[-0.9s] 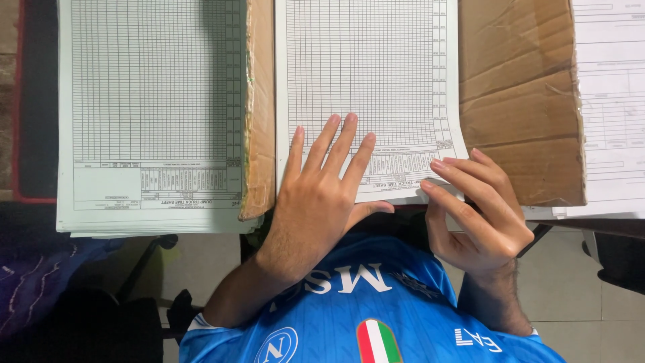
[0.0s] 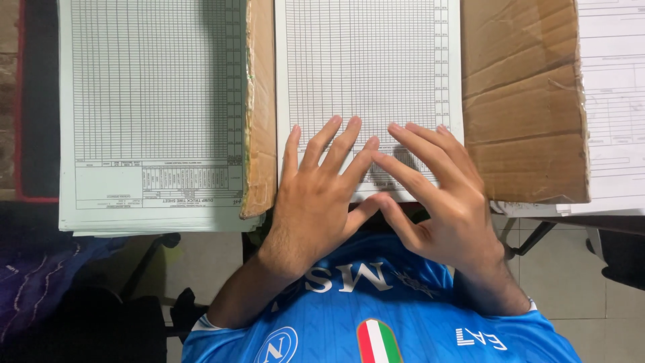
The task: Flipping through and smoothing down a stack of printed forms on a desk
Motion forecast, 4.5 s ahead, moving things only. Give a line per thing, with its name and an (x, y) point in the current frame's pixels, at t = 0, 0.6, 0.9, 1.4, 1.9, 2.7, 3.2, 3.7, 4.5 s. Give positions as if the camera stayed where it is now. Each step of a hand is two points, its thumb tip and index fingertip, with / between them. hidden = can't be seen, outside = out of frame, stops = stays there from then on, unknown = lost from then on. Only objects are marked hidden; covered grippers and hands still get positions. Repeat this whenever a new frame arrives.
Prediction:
grid-printed time sheet: (369, 81) (367, 66) (367, 66) (367, 66) (367, 66) (367, 66) (367, 66) hidden hidden
white printed form with round logo: (617, 91) (617, 91) (617, 91) (617, 91) (617, 91) outside (420, 81) (372, 83) (370, 77)
left hand: (392, 198)/(376, 141) (384, 196)/(381, 138) (385, 194)/(382, 139) (389, 193)/(391, 134) (389, 192)/(395, 133) (386, 193)/(392, 132) (368, 190)/(373, 188) (367, 219)/(362, 171) (360, 206)/(352, 161)
right hand: (376, 192)/(377, 157) (359, 173)/(367, 102) (376, 183)/(395, 116) (481, 273)/(463, 270) (564, 185)/(606, 148) (629, 191)/(633, 188) (397, 201)/(382, 186) (364, 212)/(366, 184) (376, 206)/(383, 160)

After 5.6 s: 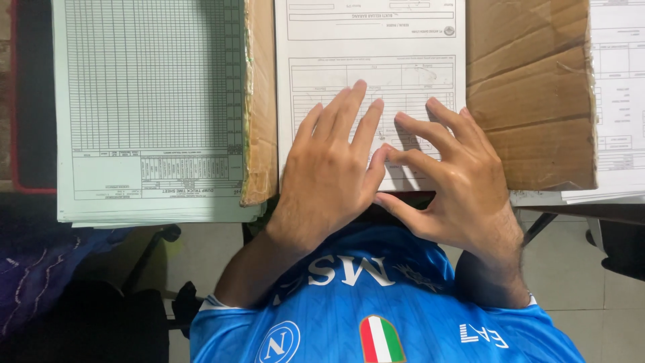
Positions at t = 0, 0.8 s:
left hand: (386, 148)/(380, 100) (401, 154)/(377, 74)
right hand: (375, 197)/(387, 157) (363, 118)/(369, 53)

